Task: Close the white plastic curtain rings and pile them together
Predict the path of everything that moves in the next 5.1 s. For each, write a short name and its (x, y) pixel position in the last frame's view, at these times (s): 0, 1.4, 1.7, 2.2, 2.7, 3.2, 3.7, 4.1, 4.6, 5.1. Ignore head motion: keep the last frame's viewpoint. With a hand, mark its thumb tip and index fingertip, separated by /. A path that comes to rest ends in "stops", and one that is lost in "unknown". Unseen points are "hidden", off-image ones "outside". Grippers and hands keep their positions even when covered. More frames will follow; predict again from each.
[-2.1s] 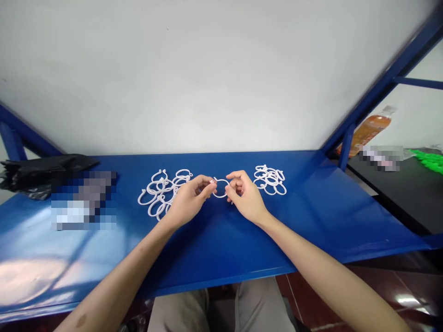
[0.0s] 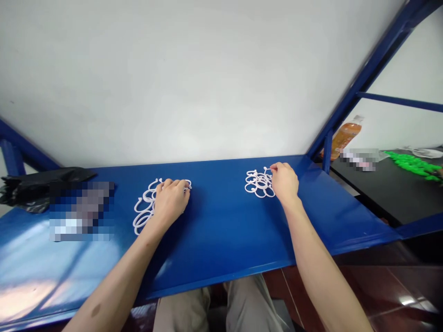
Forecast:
white plastic curtain ring: (184, 184) (218, 196) (217, 192) (219, 204) (220, 206) (215, 185) (252, 177) (251, 176) hidden hidden
white plastic curtain ring: hidden hidden hidden hidden hidden hidden hidden hidden (195, 195) (210, 198)
left hand: (188, 188)/(188, 188) (216, 189)/(217, 189) (217, 187)/(216, 186) (217, 196)/(218, 200) (213, 199)/(219, 207) (211, 189)/(209, 192) (193, 189)/(190, 184) (194, 193)/(193, 190) (199, 195)/(201, 192) (211, 190)/(213, 187)
right hand: (276, 170)/(271, 169) (219, 202)/(215, 199) (221, 189)/(220, 188) (221, 197)/(219, 203) (223, 198)/(219, 206) (220, 194)/(218, 190) (254, 177)/(251, 179) (252, 177)/(249, 175) (220, 199)/(217, 199) (216, 195)/(216, 194)

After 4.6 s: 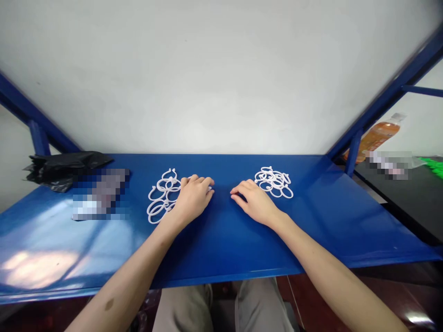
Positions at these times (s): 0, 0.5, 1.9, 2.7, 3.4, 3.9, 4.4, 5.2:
white plastic curtain ring: (208, 188) (224, 193) (234, 188) (267, 176) (260, 179) hidden hidden hidden
white plastic curtain ring: hidden hidden (220, 186) (210, 193) (212, 195) (225, 196) (230, 195) (225, 193)
left hand: (211, 189)/(213, 186) (226, 185)/(227, 182) (214, 184)/(213, 186) (204, 187)/(215, 179) (209, 197)/(218, 194) (230, 194)/(230, 191) (228, 187)/(226, 187) (225, 188)/(230, 188)
right hand: (233, 195)/(230, 195) (231, 191)/(231, 189) (240, 190)/(237, 193) (267, 175)/(263, 177) (263, 181)/(256, 183) (233, 196)/(229, 190) (233, 191)/(233, 193) (271, 157)/(266, 163)

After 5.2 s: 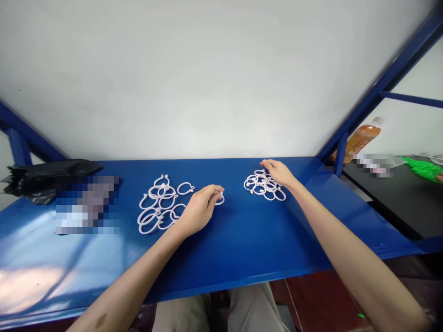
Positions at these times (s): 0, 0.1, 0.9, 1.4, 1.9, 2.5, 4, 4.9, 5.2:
white plastic curtain ring: (218, 198) (219, 201) (222, 207) (262, 171) (270, 175) hidden hidden hidden hidden
white plastic curtain ring: (185, 188) (185, 188) (185, 188) (189, 189) (192, 190) (225, 195) (251, 177) (271, 175) (272, 175)
white plastic curtain ring: (179, 212) (179, 212) (179, 212) (179, 212) (179, 212) (179, 212) hidden hidden (211, 204)
left hand: (219, 194)/(224, 193) (220, 195)/(225, 194) (220, 197)/(224, 196) (192, 189)/(194, 175) (190, 193)/(195, 188) (223, 194)/(228, 190) (210, 201)/(203, 191) (218, 210)/(217, 193) (212, 205)/(219, 195)
right hand: (263, 161)/(259, 167) (265, 162)/(260, 167) (230, 201)/(221, 199) (268, 170)/(267, 171) (275, 171)/(272, 174) (231, 199)/(226, 191) (251, 178)/(251, 180) (276, 173)/(274, 177) (272, 171)/(270, 175)

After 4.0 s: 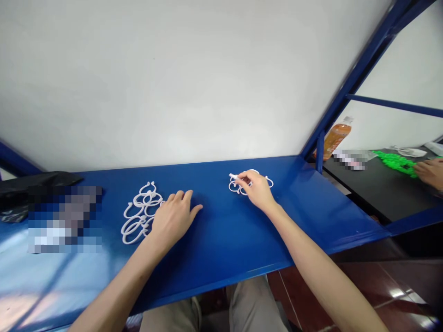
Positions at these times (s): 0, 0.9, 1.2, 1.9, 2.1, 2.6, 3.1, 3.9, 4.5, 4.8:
white plastic curtain ring: (236, 178) (257, 175) (257, 174) hidden hidden hidden hidden hidden hidden hidden
white plastic curtain ring: hidden hidden (198, 207) (211, 203) (212, 203) (214, 210) (213, 212) (217, 195) (245, 172) (245, 173)
left hand: (199, 205)/(192, 195) (207, 213)/(205, 196) (200, 208)/(207, 198) (209, 200)/(215, 196) (210, 200)/(214, 196) (207, 206)/(213, 207) (205, 208)/(214, 211) (208, 200)/(212, 199) (170, 187)/(166, 184) (150, 191)/(148, 194)
right hand: (237, 179)/(238, 181) (262, 172)/(261, 176) (257, 170)/(256, 174) (215, 205)/(218, 204) (216, 202)/(215, 201) (218, 206)/(218, 212) (217, 209)/(217, 217) (218, 201)/(216, 196) (248, 173)/(249, 175) (250, 172)/(250, 174)

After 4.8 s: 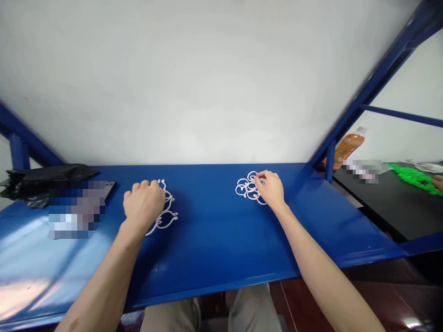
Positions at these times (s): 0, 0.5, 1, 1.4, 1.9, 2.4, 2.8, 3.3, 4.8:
white plastic curtain ring: hidden (170, 184) (216, 203) (217, 206) (216, 209) (249, 189) (247, 195) (244, 198) (242, 198)
white plastic curtain ring: hidden (182, 187) (182, 187) (182, 187) (182, 187) (182, 188) (182, 189) (183, 190) (216, 211)
left hand: (160, 189)/(157, 192) (177, 180)/(177, 176) (215, 198)/(214, 194) (220, 202)/(219, 202) (218, 201)/(222, 203) (193, 189)/(192, 182) (188, 193)/(185, 193) (188, 193)/(188, 195) (220, 209)/(221, 211)
right hand: (257, 177)/(257, 179) (256, 174)/(254, 178) (222, 203)/(222, 203) (222, 205)/(221, 209) (220, 207)/(222, 205) (245, 186)/(245, 190) (251, 191)/(252, 193) (252, 191)/(252, 194) (225, 211)/(224, 215)

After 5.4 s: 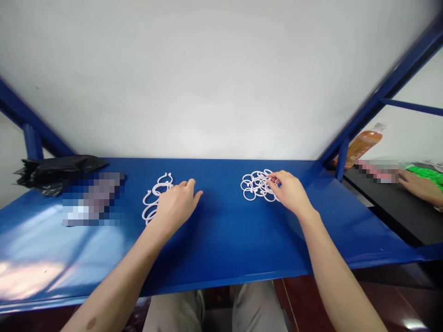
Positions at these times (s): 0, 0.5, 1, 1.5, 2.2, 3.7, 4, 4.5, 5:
white plastic curtain ring: (272, 183) (263, 190) (263, 198) hidden hidden (261, 200) (261, 200) hidden hidden
white plastic curtain ring: (189, 206) (202, 200) (198, 202) (221, 199) (228, 204) (275, 189) (276, 185) hidden hidden
white plastic curtain ring: hidden hidden hidden hidden hidden (202, 189) (207, 193) (228, 199) (229, 203)
left hand: (199, 191)/(192, 186) (216, 196)/(216, 192) (204, 205)/(206, 194) (222, 198)/(228, 196) (227, 198)/(230, 200) (201, 191)/(209, 184) (209, 193)/(215, 190) (229, 193)/(225, 195) (228, 199)/(230, 201)
right hand: (269, 180)/(267, 177) (264, 187)/(260, 186) (266, 186)/(261, 186) (234, 204)/(232, 197) (235, 202)/(233, 209) (276, 195)/(271, 190) (275, 191)/(271, 186) (233, 202)/(232, 199) (233, 202)/(230, 206)

